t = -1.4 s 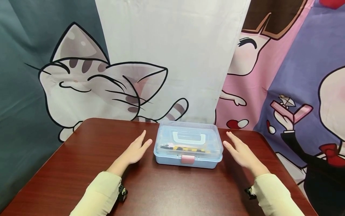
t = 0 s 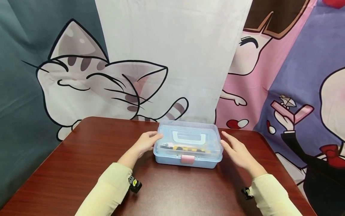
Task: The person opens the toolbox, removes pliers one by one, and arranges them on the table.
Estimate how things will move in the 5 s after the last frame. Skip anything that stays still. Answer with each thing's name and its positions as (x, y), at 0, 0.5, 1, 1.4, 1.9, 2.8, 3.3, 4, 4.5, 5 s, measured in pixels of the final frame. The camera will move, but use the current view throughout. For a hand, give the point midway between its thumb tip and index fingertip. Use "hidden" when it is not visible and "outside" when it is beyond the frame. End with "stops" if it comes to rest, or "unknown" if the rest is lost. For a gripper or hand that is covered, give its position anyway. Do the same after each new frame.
right hand: (222, 137) (221, 136) (218, 137) (214, 138) (211, 140) (195, 164) (195, 165) (191, 163) (191, 162) (192, 159)

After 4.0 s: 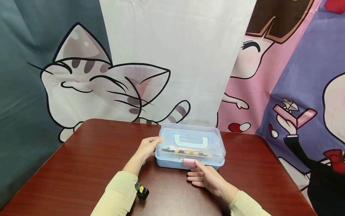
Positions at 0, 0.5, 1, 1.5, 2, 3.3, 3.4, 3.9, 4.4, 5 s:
right hand: (193, 166) (193, 165) (194, 162) (194, 165) (194, 166) (195, 169) (195, 169) (195, 168) (195, 169) (201, 161)

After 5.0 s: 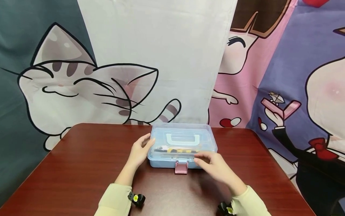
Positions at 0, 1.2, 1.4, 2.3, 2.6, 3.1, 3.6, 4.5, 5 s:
left hand: (152, 137) (154, 149) stops
right hand: (193, 159) (205, 147) (205, 149) (205, 154) (206, 154) (206, 153) (207, 152) (210, 150) (211, 145)

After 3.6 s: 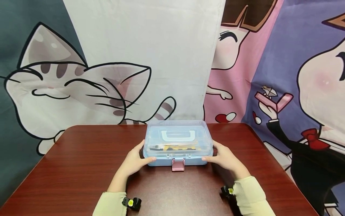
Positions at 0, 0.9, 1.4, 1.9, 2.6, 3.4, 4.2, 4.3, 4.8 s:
left hand: (149, 149) (149, 145) (147, 142) (147, 140) (146, 136) (147, 130) (147, 128) stops
right hand: (203, 149) (206, 146) (207, 142) (207, 139) (209, 135) (209, 130) (209, 126) (208, 126) (208, 123)

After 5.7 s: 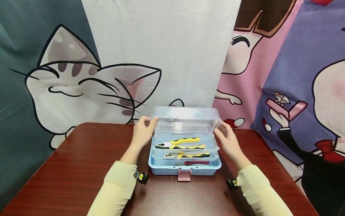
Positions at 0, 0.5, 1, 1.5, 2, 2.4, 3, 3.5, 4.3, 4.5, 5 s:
left hand: (154, 120) (154, 117) (154, 114) (152, 116) (152, 117) (152, 118) (151, 121) (149, 125) stops

